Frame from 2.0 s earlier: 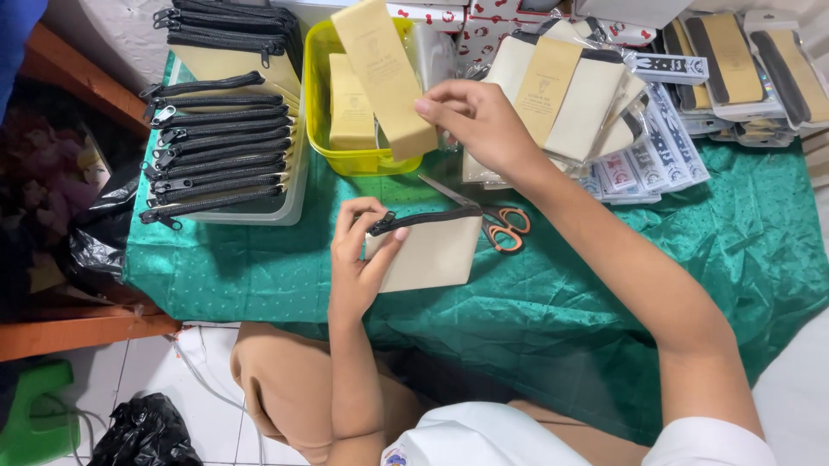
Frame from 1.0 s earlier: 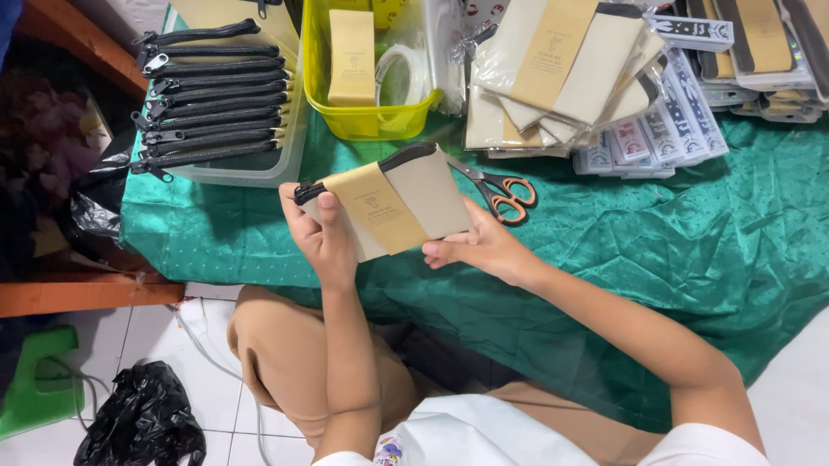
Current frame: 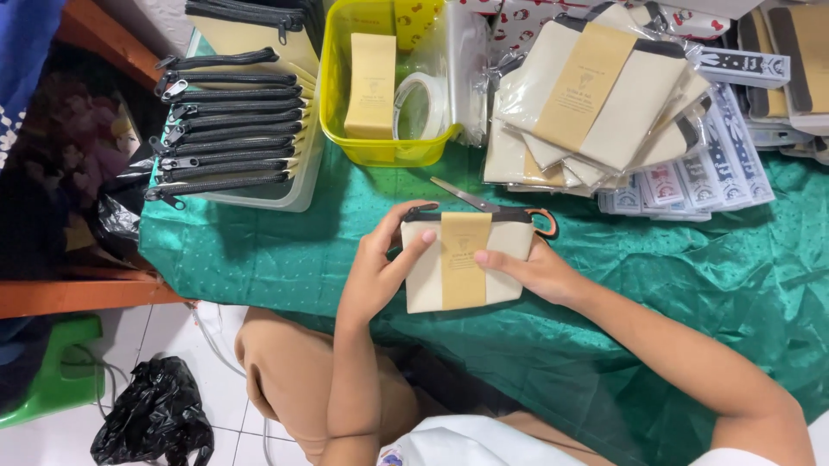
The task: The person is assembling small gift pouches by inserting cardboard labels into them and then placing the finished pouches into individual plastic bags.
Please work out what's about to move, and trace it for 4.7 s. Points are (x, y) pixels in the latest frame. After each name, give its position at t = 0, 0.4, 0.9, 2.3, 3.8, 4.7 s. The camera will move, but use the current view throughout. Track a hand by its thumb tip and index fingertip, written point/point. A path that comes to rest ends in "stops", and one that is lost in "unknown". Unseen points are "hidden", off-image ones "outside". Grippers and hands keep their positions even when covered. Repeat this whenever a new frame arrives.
cream zipper pouch: (465, 261) (504, 215) (506, 208) (497, 213) (471, 243) (471, 243)
tan cardboard label: (464, 260) (505, 216) (507, 209) (495, 208) (475, 237) (475, 237)
left hand: (432, 235)/(432, 208) (463, 226)/(459, 198) (492, 242)/(502, 213) (485, 191)/(472, 197) (463, 178)/(450, 145) (508, 218)/(510, 226)
right hand: (472, 256)/(471, 232) (514, 213)/(510, 199) (507, 193)/(519, 186) (502, 208)/(511, 198) (536, 210)/(547, 255) (550, 210)/(505, 179)

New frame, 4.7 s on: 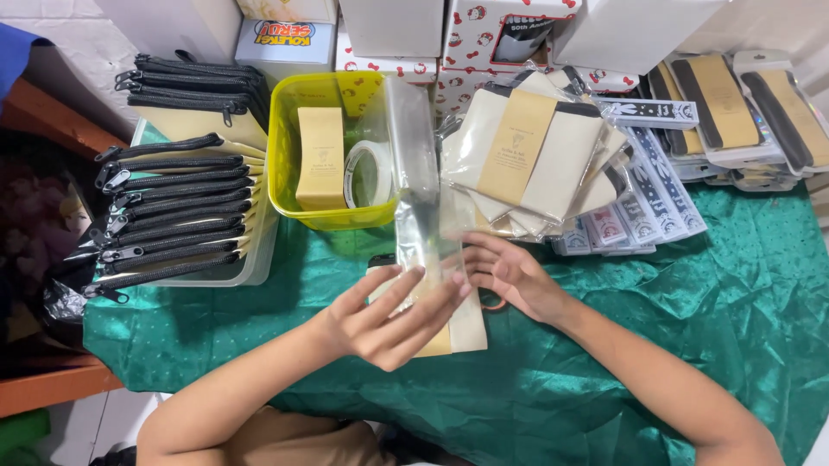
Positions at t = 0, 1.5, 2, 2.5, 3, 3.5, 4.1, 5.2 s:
cream zipper pouch: (430, 308) (430, 308) (430, 308) (430, 308) (430, 308) (430, 308) (424, 308) (498, 235)
tan cardboard label: (431, 317) (431, 317) (431, 317) (431, 317) (431, 317) (431, 317) (420, 311) (495, 245)
clear plastic bag: (430, 252) (453, 287) (462, 316) (466, 307) (419, 282) (391, 331) (337, 403) (399, 357)
left hand: (452, 291)/(456, 296) (442, 359)/(444, 352) (460, 313)/(470, 248) (440, 292)/(445, 259) (407, 282)/(420, 252) (378, 338)/(440, 278) (344, 379)/(405, 364) (405, 334)/(454, 270)
right hand: (500, 268)/(457, 236) (485, 298)/(461, 279) (466, 332)/(493, 312) (509, 253)/(481, 272) (501, 254)/(498, 249) (499, 263)/(497, 261) (459, 283)/(473, 254) (518, 258)/(537, 231)

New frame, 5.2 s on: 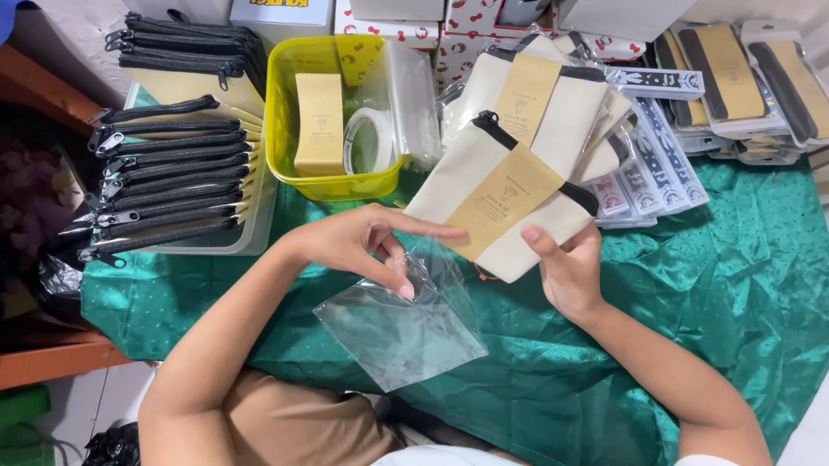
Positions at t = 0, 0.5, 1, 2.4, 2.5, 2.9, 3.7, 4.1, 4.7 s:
cream zipper pouch: (503, 198) (511, 201) (516, 195) (493, 258) (492, 259) (481, 270) (492, 224) (490, 214) (466, 263)
tan cardboard label: (501, 202) (510, 203) (515, 199) (488, 259) (487, 260) (476, 271) (488, 226) (487, 216) (462, 263)
clear plastic bag: (402, 321) (410, 319) (392, 278) (398, 289) (401, 291) (391, 296) (408, 215) (433, 207) (434, 266)
left hand: (408, 298)/(457, 235) (424, 297)/(466, 236) (414, 227)/(441, 180) (418, 235)/(424, 200) (420, 242)/(429, 205) (427, 260)/(444, 214) (453, 306)/(478, 291) (462, 294)/(483, 297) (420, 243)/(399, 141)
right hand: (521, 224)/(540, 197) (506, 222)/(513, 187) (513, 215)/(524, 168) (497, 260)/(494, 226) (498, 263)/(494, 231) (488, 273)/(489, 254) (494, 241)/(493, 206) (482, 229)/(492, 218) (475, 267)/(474, 240)

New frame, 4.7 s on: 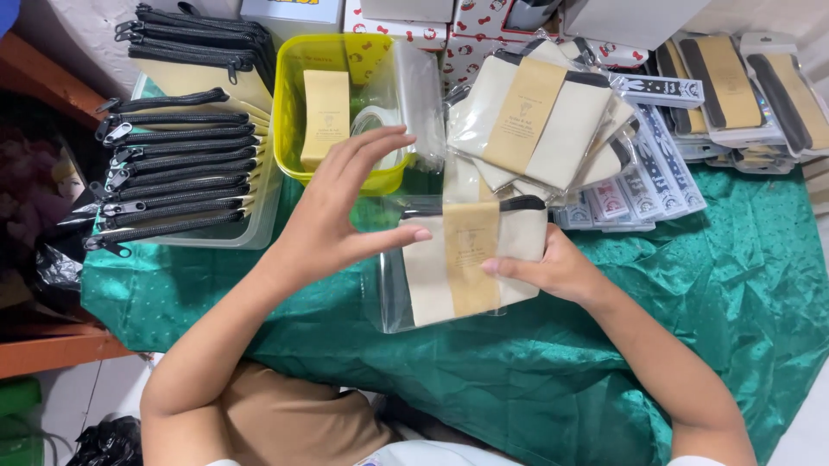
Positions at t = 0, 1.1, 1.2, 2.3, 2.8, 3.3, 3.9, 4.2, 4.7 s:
cream zipper pouch: (473, 260) (504, 230) (505, 230) (482, 209) (493, 217) (510, 202) (467, 184) stops
tan cardboard label: (471, 259) (502, 232) (502, 231) (478, 211) (491, 220) (499, 203) (467, 186) stops
clear plastic bag: (440, 263) (476, 268) (477, 272) (465, 253) (488, 235) (510, 202) (470, 184) stops
left hand: (431, 238)/(414, 137) (454, 247)/(476, 220) (457, 251)/(472, 230) (444, 243)/(453, 201) (449, 275)/(460, 202) (445, 254)/(452, 216) (429, 233)/(437, 206) (423, 225)/(428, 190) (424, 223)/(429, 188)
right hand: (481, 264)/(480, 238) (516, 228)/(540, 220) (511, 230)/(540, 216) (505, 208)/(515, 205) (520, 191)/(536, 185) (581, 125)/(609, 133) (547, 214)/(543, 174) (541, 197)/(530, 197) (542, 202)/(533, 198)

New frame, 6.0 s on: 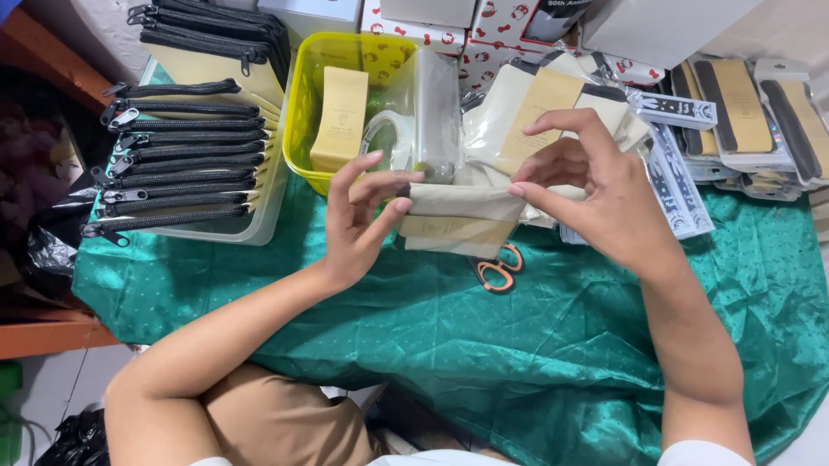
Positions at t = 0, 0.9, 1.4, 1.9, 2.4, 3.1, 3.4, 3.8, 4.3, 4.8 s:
cream zipper pouch: (460, 217) (459, 220) (460, 223) (458, 224) (460, 225) (448, 264) (459, 272) (496, 283) (455, 238) (488, 248)
tan cardboard label: (456, 233) (455, 235) (456, 239) (454, 239) (457, 239) (443, 280) (452, 283) (495, 293) (455, 238) (482, 254)
clear plastic bag: (460, 214) (459, 217) (460, 220) (458, 223) (460, 223) (448, 264) (459, 272) (496, 283) (455, 238) (488, 248)
left hand: (404, 204)/(379, 159) (422, 209)/(411, 167) (427, 215)/(414, 181) (426, 213)/(407, 195) (428, 217)/(414, 191) (435, 244)/(427, 219) (441, 243)/(441, 210) (441, 233)/(453, 207) (430, 230)/(481, 247) (449, 286)/(477, 267)
right hand: (513, 194)/(534, 139) (520, 219)/(513, 174) (512, 235)/(513, 202) (516, 226)/(520, 209) (517, 222)/(520, 203) (475, 267)/(464, 238) (488, 256)/(470, 228) (525, 253)/(517, 246) (520, 214)/(530, 200) (544, 247)/(551, 211)

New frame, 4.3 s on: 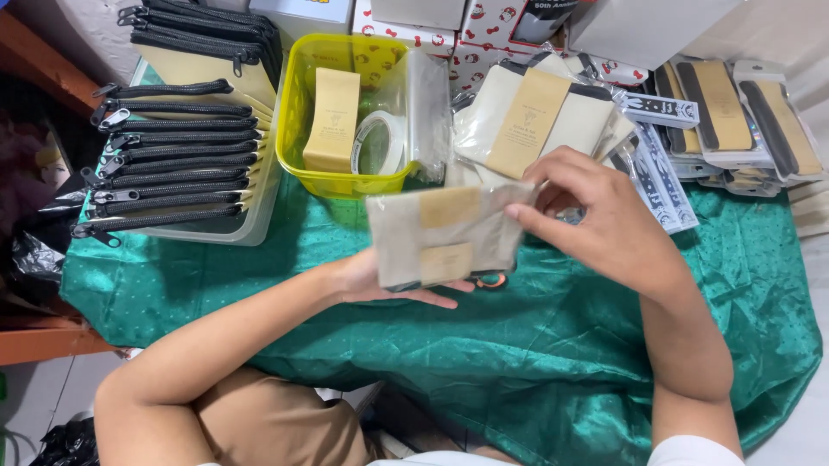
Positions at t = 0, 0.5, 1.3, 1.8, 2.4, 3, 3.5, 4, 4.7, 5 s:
cream zipper pouch: (448, 236) (480, 245) (533, 116) stops
tan cardboard label: (448, 236) (475, 252) (536, 114) stops
clear plastic bag: (448, 236) (480, 245) (531, 115) stops
cream zipper pouch: hidden hidden hidden (191, 107) (193, 101) (420, 219) (483, 278) (492, 257) (476, 259) (475, 261)
left hand: (424, 229)/(474, 245) (443, 283)/(471, 265) (445, 290)/(475, 284) (447, 288)/(459, 278) (190, 116)/(207, 119) (358, 210)/(349, 188) (472, 284)/(459, 224) (475, 228)/(475, 214) (456, 228)/(463, 224) (455, 230)/(465, 229)
right hand: (511, 211)/(520, 197) (535, 244)/(541, 208) (614, 170)/(587, 140) (628, 168)/(619, 143) (642, 170)/(627, 143) (512, 281)/(525, 183) (509, 248)/(507, 241) (509, 237)/(504, 254) (517, 253)/(506, 241) (519, 247)/(500, 237)

